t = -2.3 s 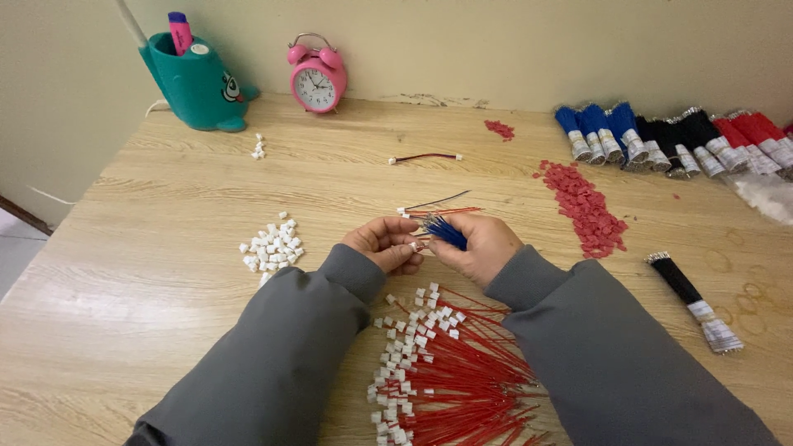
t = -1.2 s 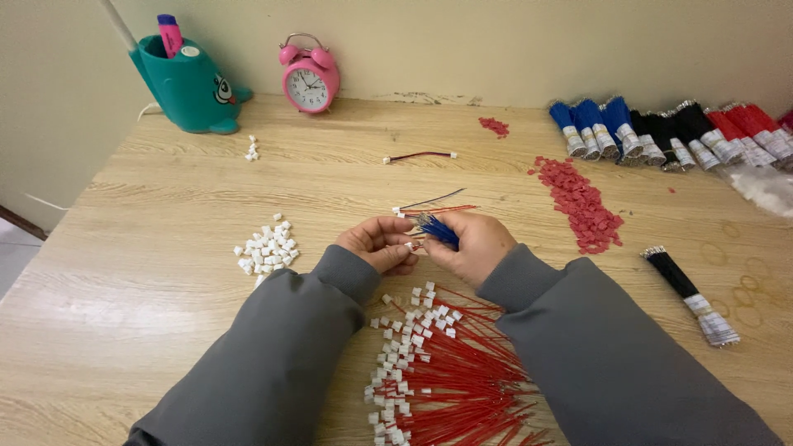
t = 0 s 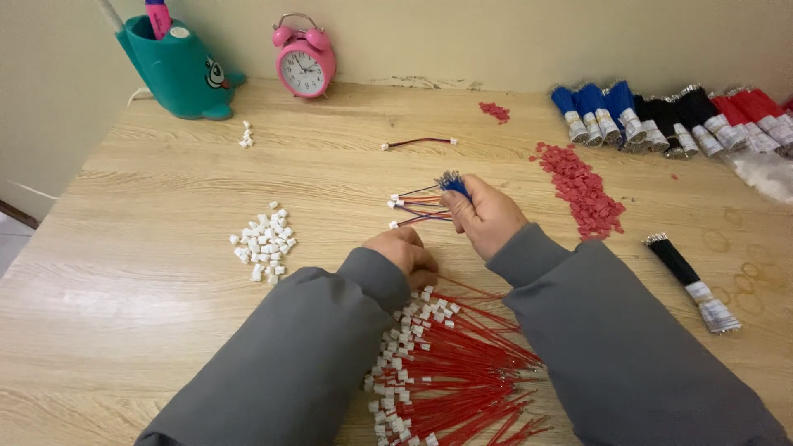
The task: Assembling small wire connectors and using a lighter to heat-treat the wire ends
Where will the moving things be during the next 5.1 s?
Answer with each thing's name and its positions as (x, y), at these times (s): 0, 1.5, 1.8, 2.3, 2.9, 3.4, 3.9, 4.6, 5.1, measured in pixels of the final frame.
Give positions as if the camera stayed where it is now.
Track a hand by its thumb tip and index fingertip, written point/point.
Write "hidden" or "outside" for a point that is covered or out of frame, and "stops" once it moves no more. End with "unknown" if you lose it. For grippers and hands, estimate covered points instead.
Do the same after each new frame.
bundle of blue wires: (455, 186) (444, 210) (444, 212) (449, 209) (442, 222) stops
red wire with white connector: (466, 286) (421, 230) stops
left hand: (435, 276)/(433, 268) (411, 224)/(413, 221) (403, 221)/(412, 217) (403, 221)/(411, 218) (404, 223)/(412, 222) (404, 223)/(412, 222) (402, 222)/(411, 219) (409, 222)/(412, 221) (406, 224)/(410, 214)
right hand: (449, 190)/(452, 212) (421, 224)/(425, 216) (425, 227)/(426, 215) (426, 223)/(430, 212) (429, 236)/(437, 232) (426, 236)/(439, 235) (423, 234)/(439, 235) (419, 237)/(431, 232) (420, 229)/(428, 227)

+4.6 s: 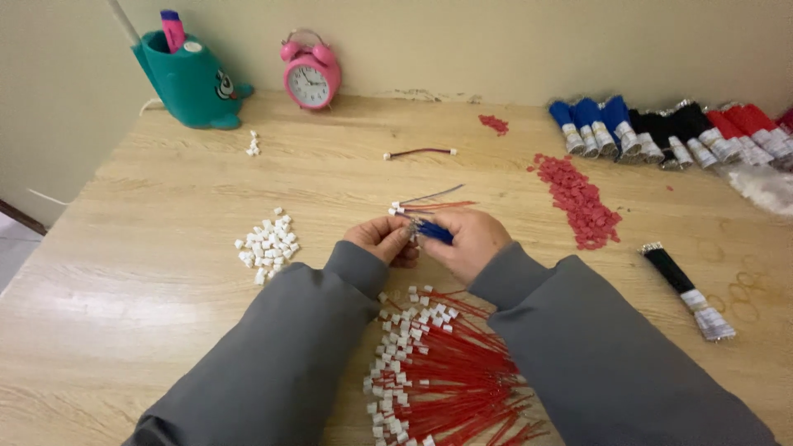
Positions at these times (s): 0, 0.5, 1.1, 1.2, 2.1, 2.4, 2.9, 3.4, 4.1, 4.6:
bundle of blue wires: (434, 232) (438, 229) (443, 220) (484, 189) (480, 216) (451, 244) (445, 248) (455, 238) (455, 240) (451, 244)
red wire with white connector: hidden hidden hidden hidden (465, 305) (443, 298) (422, 268) (425, 258) stops
left hand: (411, 231)/(414, 230) (407, 233)/(412, 223) (404, 231)/(406, 223) (394, 226)/(396, 217) (418, 293)/(420, 283) (413, 273)/(418, 259) (417, 250)/(416, 242) (410, 250)/(416, 241) (413, 255)/(416, 241) (415, 256)/(415, 238)
right hand: (419, 246)/(431, 241) (421, 238)/(429, 236) (427, 221)/(433, 229) (467, 193)/(468, 202) (469, 211)/(461, 238) (438, 247)/(447, 263) (429, 249)/(432, 256) (437, 253)/(436, 243) (435, 253)/(435, 242) (435, 255)/(440, 253)

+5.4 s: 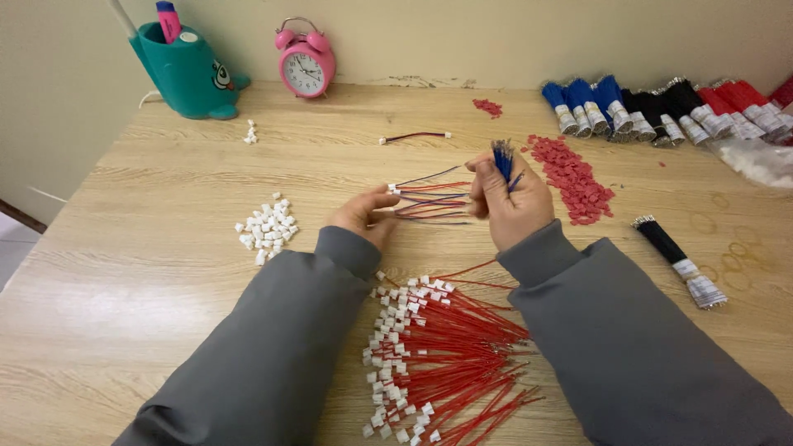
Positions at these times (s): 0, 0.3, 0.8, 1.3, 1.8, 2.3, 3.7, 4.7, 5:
bundle of blue wires: (503, 164) (490, 171) (472, 181) (449, 201) (436, 217) (448, 210) (447, 217) (442, 219) (508, 161)
red wire with white connector: (475, 282) (475, 282) (470, 280) (438, 239) (419, 228) (421, 225) (421, 229) (423, 229) (433, 229)
left hand: (395, 223)/(396, 197) (419, 279)/(424, 259) (428, 278)/(426, 272) (408, 236)/(414, 223) (413, 220)/(413, 213) (406, 222)/(412, 212) (409, 229)/(412, 216) (414, 229)/(415, 216) (393, 219)/(396, 204)
right hand: (483, 160)/(471, 166) (473, 170)/(464, 175) (456, 180)/(447, 186) (438, 205)/(430, 208) (430, 229)/(424, 224) (429, 224)/(431, 216) (432, 230)/(434, 226) (424, 230)/(431, 225) (482, 158)/(474, 171)

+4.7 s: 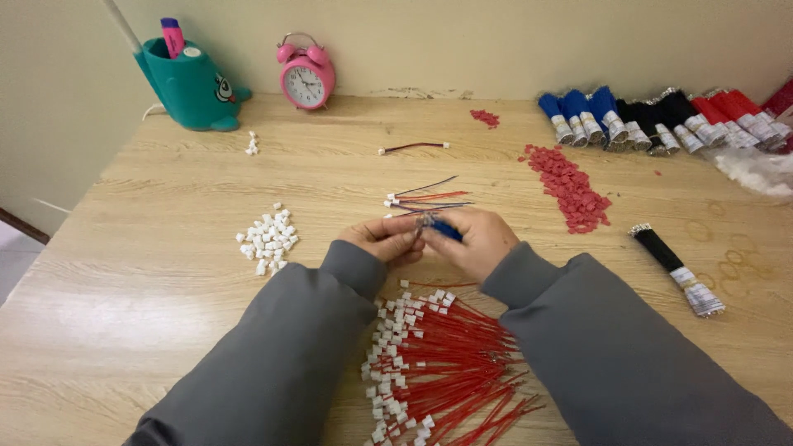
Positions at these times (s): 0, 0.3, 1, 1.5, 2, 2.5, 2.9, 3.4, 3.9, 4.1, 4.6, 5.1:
bundle of blue wires: (442, 228) (506, 171) (461, 206) (453, 210) (435, 232) (446, 228) (447, 226) (445, 229) (446, 227) (444, 230) stops
red wire with white connector: (441, 285) (441, 285) (445, 288) (434, 277) (411, 249) (415, 240) (410, 240) (414, 237) stops
left hand: (415, 238)/(416, 225) (394, 228)/(397, 213) (410, 292)/(418, 276) (407, 268)/(414, 261) (413, 241)/(411, 233) (404, 236)/(412, 228) (406, 244)/(404, 221) stops
right hand: (425, 239)/(431, 234) (481, 168)/(473, 181) (449, 206)/(443, 218) (441, 210)/(436, 222) (426, 238)/(435, 251) (429, 240)/(429, 235) (427, 238)/(427, 229) (430, 236)/(437, 231) (432, 238)/(438, 234) (434, 244)/(435, 233) stops

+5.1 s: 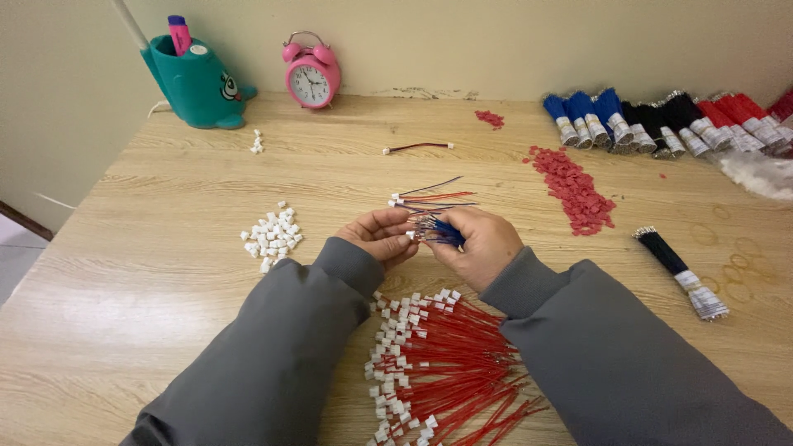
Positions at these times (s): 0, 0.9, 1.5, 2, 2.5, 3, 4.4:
bundle of blue wires: (445, 232) (463, 197) (453, 212) (443, 227) (442, 225) (437, 233) (442, 227)
red wire with white connector: hidden hidden (477, 307) (447, 278) (450, 263) (440, 261) (417, 235)
left hand: (410, 239)/(407, 215) (395, 262)/(398, 237) (463, 300)/(460, 287) (438, 274)/(446, 256) (410, 258)/(413, 251) (411, 243)/(410, 235) (402, 217)/(404, 235)
right hand: (434, 244)/(436, 232) (456, 201)/(450, 205) (444, 212)/(445, 222) (435, 230)/(441, 241) (435, 243)/(431, 233) (431, 243)/(431, 243) (434, 238)/(437, 236)

